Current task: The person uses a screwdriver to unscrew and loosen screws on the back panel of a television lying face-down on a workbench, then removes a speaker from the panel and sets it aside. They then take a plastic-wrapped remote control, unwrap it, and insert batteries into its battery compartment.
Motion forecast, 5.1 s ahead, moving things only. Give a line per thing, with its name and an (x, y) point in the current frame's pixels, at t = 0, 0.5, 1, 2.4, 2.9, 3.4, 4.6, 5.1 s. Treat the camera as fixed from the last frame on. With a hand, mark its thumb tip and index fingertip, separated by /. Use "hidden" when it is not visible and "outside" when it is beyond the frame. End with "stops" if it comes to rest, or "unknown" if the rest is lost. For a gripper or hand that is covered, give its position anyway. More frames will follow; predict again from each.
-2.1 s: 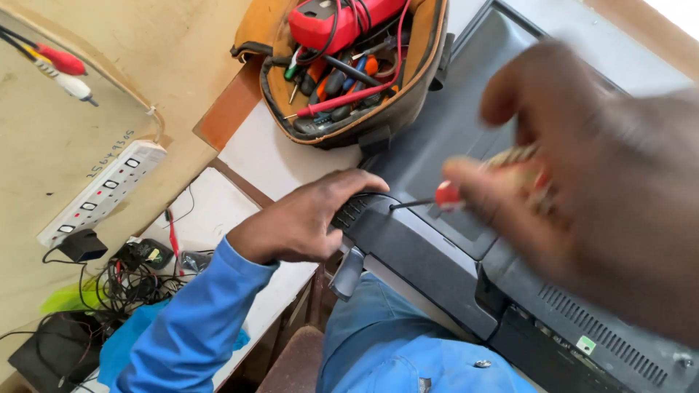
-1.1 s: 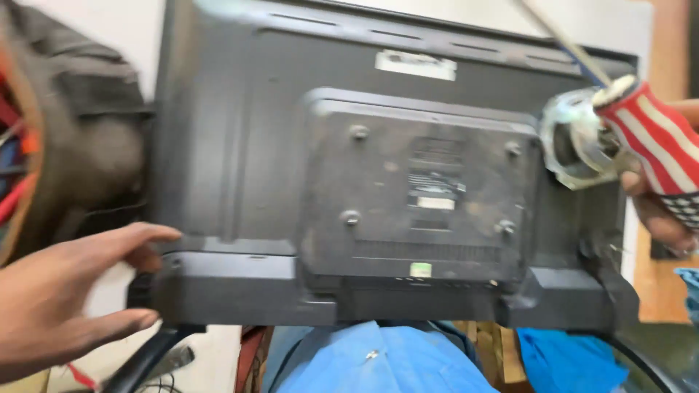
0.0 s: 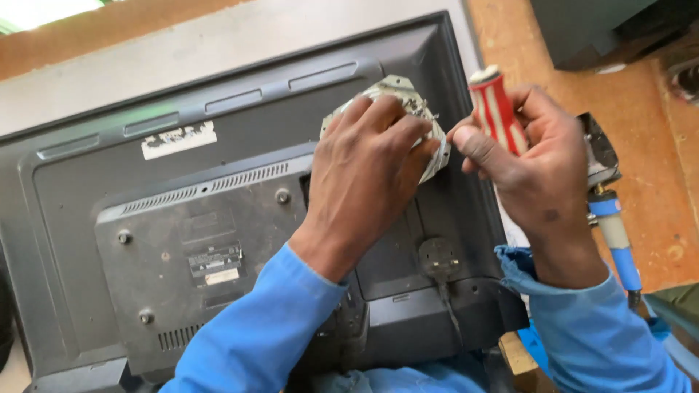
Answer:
screwdriver with stars-and-stripes handle: (489, 93) (536, 128) (557, 152) (458, 259) (424, 265) (366, 255) hidden hidden
small metal screw: hidden hidden (398, 174) (259, 205) (235, 220) (164, 222) hidden hidden
left hand: (435, 138)/(420, 144) (431, 125)/(416, 132) (397, 182)/(388, 169) (251, 212)/(252, 194) (220, 215)/(228, 196) (148, 218)/(159, 204) (149, 228)/(114, 206) (177, 238)/(167, 212)
right hand: (457, 129)/(479, 121) (501, 161)/(522, 155) (523, 185)/(545, 167) (474, 276)/(462, 256) (437, 275)/(421, 265) (372, 281)/(371, 248) unknown

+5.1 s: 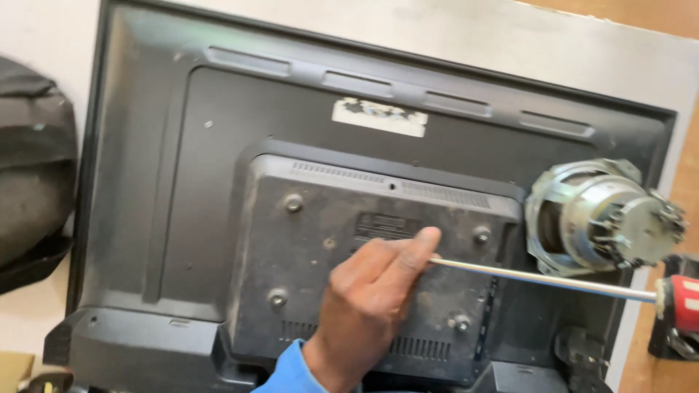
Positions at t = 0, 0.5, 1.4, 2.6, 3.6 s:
left hand: (408, 257)/(428, 232) (409, 277)/(403, 281) (527, 279)/(518, 278) (430, 292)/(426, 296) (664, 214)/(645, 231)

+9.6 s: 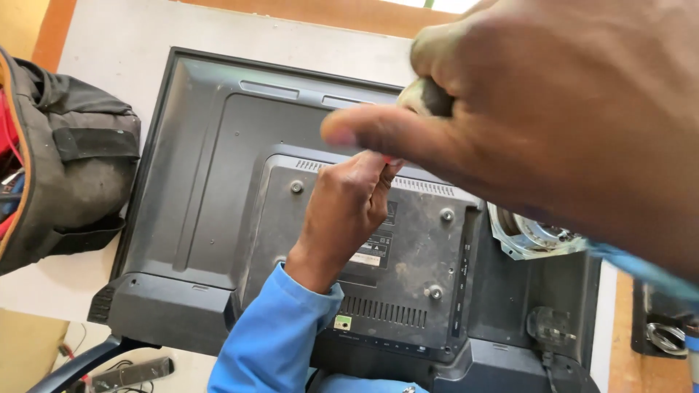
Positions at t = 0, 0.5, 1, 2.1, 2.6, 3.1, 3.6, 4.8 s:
screwdriver with stars-and-stripes handle: hidden hidden (410, 133) (406, 137) (400, 146) (487, 84) (474, 233) outside
left hand: (386, 172)/(380, 184) (394, 162)/(395, 164) (390, 168)/(381, 179) (389, 178)/(403, 166) (343, 190)/(316, 154) (331, 177)/(298, 177) (360, 228)/(319, 185) (473, 367)/(487, 329)

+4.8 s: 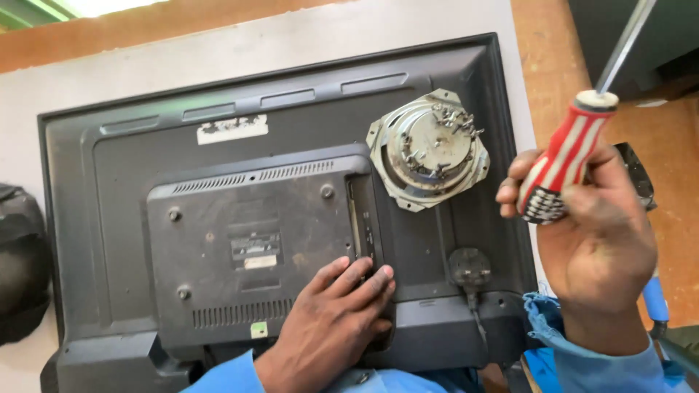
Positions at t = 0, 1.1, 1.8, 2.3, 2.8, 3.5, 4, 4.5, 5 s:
screwdriver with stars-and-stripes handle: (588, 118) (549, 82) (538, 96) (533, 106) (522, 117) (500, 118) (486, 112) (501, 120) (500, 124)
left hand: (386, 326)/(391, 284) (392, 282)/(400, 275) (392, 164)/(383, 129) (397, 149)/(399, 124) (412, 169)/(395, 128) (394, 158)/(394, 125) (410, 170)/(392, 128) (427, 176)/(397, 129) (441, 178)/(401, 123)
right hand: (576, 197)/(547, 157) (482, 117)/(507, 108) (474, 132)/(502, 122) (470, 138)/(502, 131) (466, 151)/(484, 152) (439, 168)/(476, 150) (431, 145)/(466, 146) (458, 162)/(470, 156) (461, 163)/(474, 156)

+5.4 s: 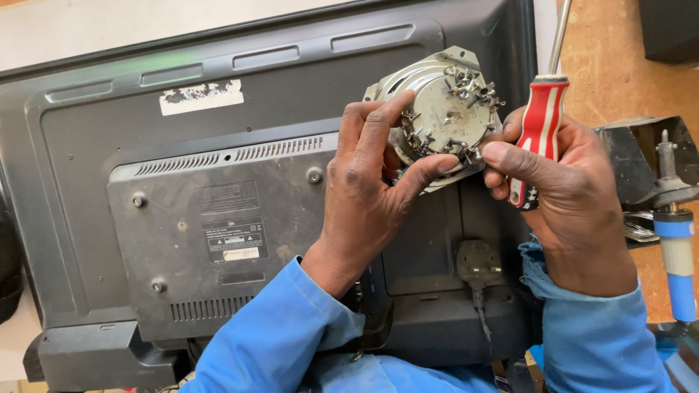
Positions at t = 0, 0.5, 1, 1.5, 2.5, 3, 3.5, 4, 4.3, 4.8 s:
screwdriver with stars-and-stripes handle: (547, 94) (545, 101) (547, 105) (555, 102) (545, 141) (552, 111) (552, 109) (567, 96) stops
left hand: (452, 164)/(411, 96) (454, 167)/(410, 96) (459, 166)/(410, 94) (420, 166)/(401, 99) (377, 182)/(375, 138) (376, 183)/(374, 138) (384, 180)/(382, 138) (437, 173)/(426, 149) (441, 156)/(434, 145) (450, 166)/(432, 147)
right hand: (489, 149)/(503, 138) (480, 164)/(500, 146) (468, 166)/(495, 152) (483, 143)/(498, 143) (481, 150)/(490, 145) (472, 146)/(491, 138) (473, 146)/(495, 142) (484, 126)/(513, 133) stops

